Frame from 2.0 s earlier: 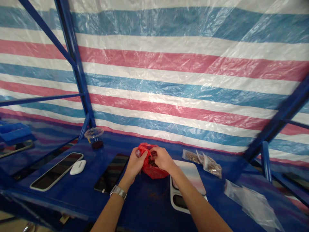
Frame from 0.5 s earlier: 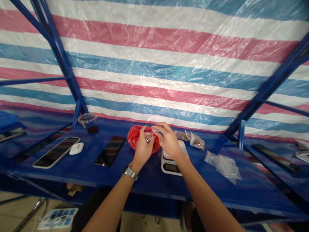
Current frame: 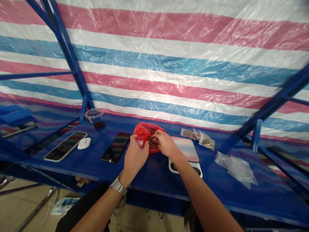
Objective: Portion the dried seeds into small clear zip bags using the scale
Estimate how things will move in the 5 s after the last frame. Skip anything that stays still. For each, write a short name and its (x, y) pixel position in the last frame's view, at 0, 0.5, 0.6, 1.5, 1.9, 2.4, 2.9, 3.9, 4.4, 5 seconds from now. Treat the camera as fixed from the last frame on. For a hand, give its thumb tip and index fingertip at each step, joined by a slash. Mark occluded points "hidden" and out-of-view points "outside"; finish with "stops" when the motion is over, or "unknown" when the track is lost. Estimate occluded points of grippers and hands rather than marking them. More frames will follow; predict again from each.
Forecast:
small clear zip bag of seeds: (140, 143) (144, 141) (145, 140) (146, 144) (147, 146) (145, 142) (143, 139) (146, 140) (147, 139) (143, 140)
small clear plastic scoop cup: (153, 139) (157, 140) (158, 140) (154, 132) (158, 141) (156, 143) (156, 140) (156, 134) (150, 135) (157, 143)
left hand: (147, 142)/(139, 135) (149, 142)/(146, 134) (149, 142)/(146, 133) unknown
right hand: (159, 142)/(150, 139) (157, 143)/(151, 141) (158, 141)/(153, 139) (160, 134)/(150, 129) (163, 145)/(154, 143) (158, 145)/(153, 141) unknown

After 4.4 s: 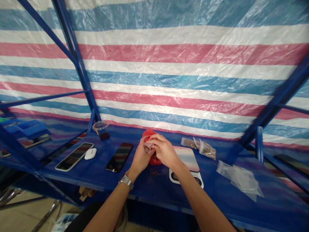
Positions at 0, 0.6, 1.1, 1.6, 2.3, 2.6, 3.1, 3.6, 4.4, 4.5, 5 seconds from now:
small clear zip bag of seeds: (147, 149) (144, 150) (146, 145) (148, 155) (147, 147) (149, 147) (149, 146) (145, 145) (173, 154) (175, 153) (188, 158)
small clear plastic scoop cup: (150, 144) (157, 152) (162, 147) (159, 146) (156, 139) (155, 140) (153, 141) (159, 145) (156, 147) stops
left hand: (155, 149)/(149, 137) (147, 155)/(147, 140) (151, 149)/(150, 139) (151, 147)/(150, 139) (151, 148)/(148, 135) (153, 147)/(149, 133) (154, 147)/(148, 133) (151, 144)/(142, 130) (175, 156)/(174, 138) (179, 158)/(173, 137) (174, 156)/(175, 144)
right hand: (155, 146)/(145, 143) (163, 155)/(156, 151) (166, 150)/(160, 145) (162, 148)/(156, 144) (159, 141)/(154, 138) (155, 144)/(147, 141) (156, 142)/(149, 139) (162, 146)/(157, 143) (175, 146)/(173, 143) (183, 145)/(182, 141) (191, 149)/(188, 145)

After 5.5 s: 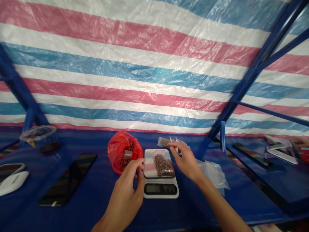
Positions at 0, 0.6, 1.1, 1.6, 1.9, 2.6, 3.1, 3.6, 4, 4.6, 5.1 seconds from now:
small clear zip bag of seeds: (162, 164) (162, 164) (160, 161) (132, 152) (125, 148) (137, 147) (147, 161) (162, 157) (161, 162) stops
left hand: (141, 171)/(145, 161) (140, 168)/(145, 163) (126, 157)/(124, 149) (110, 157)/(111, 153) (110, 158)/(109, 154) (107, 157)/(106, 152) (145, 160)/(146, 155) (147, 161)/(147, 155) (135, 157)/(138, 155) (132, 158)/(135, 156) (132, 163)/(137, 164)
right hand: (171, 147)/(168, 145) (166, 152)/(167, 145) (158, 162)/(161, 150) (136, 154)/(130, 146) (132, 146)/(124, 140) (138, 150)/(138, 139) (148, 164)/(150, 149) (162, 160)/(159, 149) (169, 149)/(165, 142) (177, 150)/(172, 148) (162, 165)/(162, 153)

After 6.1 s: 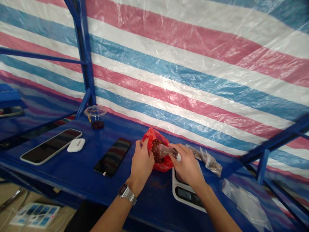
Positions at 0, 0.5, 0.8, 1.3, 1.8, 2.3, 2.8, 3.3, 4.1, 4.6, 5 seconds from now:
small clear zip bag of seeds: (168, 152) (179, 152) (184, 154) (193, 158) (192, 164) (193, 165) (193, 163) (174, 154) (177, 154) (168, 152) (141, 147)
left hand: (148, 150)/(149, 140) (172, 155)/(173, 148) (179, 158)/(179, 150) (182, 162)/(178, 149) (167, 155)/(165, 149) (166, 154)/(165, 151) (169, 156)/(169, 154) (151, 152)/(150, 143) (158, 152)/(161, 148) (172, 152)/(167, 145) (150, 145)/(141, 141)
right hand: (173, 153)/(168, 146) (179, 155)/(179, 149) (181, 161)/(184, 150) (191, 158)/(191, 151) (192, 160)/(194, 148) (205, 159)/(199, 154) (194, 161)/(193, 155) (176, 158)/(173, 151) (177, 156)/(177, 147) (172, 160)/(170, 148) (158, 150)/(159, 149)

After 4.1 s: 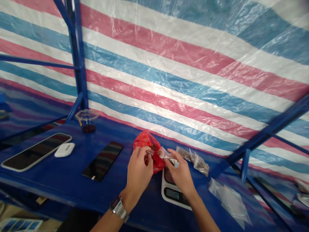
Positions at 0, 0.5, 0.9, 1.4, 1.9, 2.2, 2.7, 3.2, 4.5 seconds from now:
small clear zip bag of seeds: (166, 156) (157, 153) (132, 150) (137, 152) (134, 152) (138, 150) (145, 156) (146, 157) (137, 149)
small clear plastic scoop cup: (150, 152) (150, 152) (151, 152) (151, 153) (151, 155) (150, 156) (153, 152) (153, 151) (156, 149)
left hand: (148, 154)/(151, 150) (161, 153)/(157, 147) (140, 147)/(132, 144) (141, 155)/(137, 146) (141, 151)/(137, 147) (146, 151)/(141, 144) (148, 156)/(149, 150) (151, 155)/(152, 150) (146, 149)/(141, 143)
right hand: (166, 157)/(167, 149) (160, 161)/(160, 149) (149, 152)/(150, 151) (157, 155)/(149, 152) (156, 158)/(148, 156) (155, 158)/(149, 153) (155, 156)/(150, 149) (157, 156)/(148, 149) (160, 151)/(156, 146)

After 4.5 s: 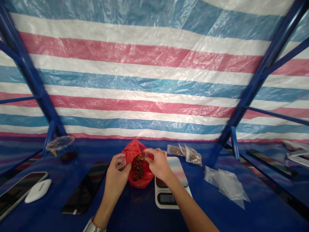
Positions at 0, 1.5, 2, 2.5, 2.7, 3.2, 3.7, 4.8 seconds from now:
small clear zip bag of seeds: (121, 164) (124, 162) (142, 167) (167, 171) (175, 171) (173, 170) (169, 165) (168, 164)
small clear plastic scoop cup: (144, 157) (144, 155) (137, 159) (131, 163) stops
left hand: (131, 161)/(126, 155) (130, 158)/(127, 153) (138, 155)/(143, 150) (168, 159)/(171, 155) (170, 153)/(169, 150) (147, 171)/(149, 164) (126, 156)/(126, 150) unknown
right hand: (147, 158)/(142, 153) (143, 159)/(141, 153) (137, 173)/(136, 160) (169, 169)/(166, 165) (176, 157)/(175, 163) (182, 153)/(178, 153) (170, 155)/(165, 155) (166, 164)/(167, 153)

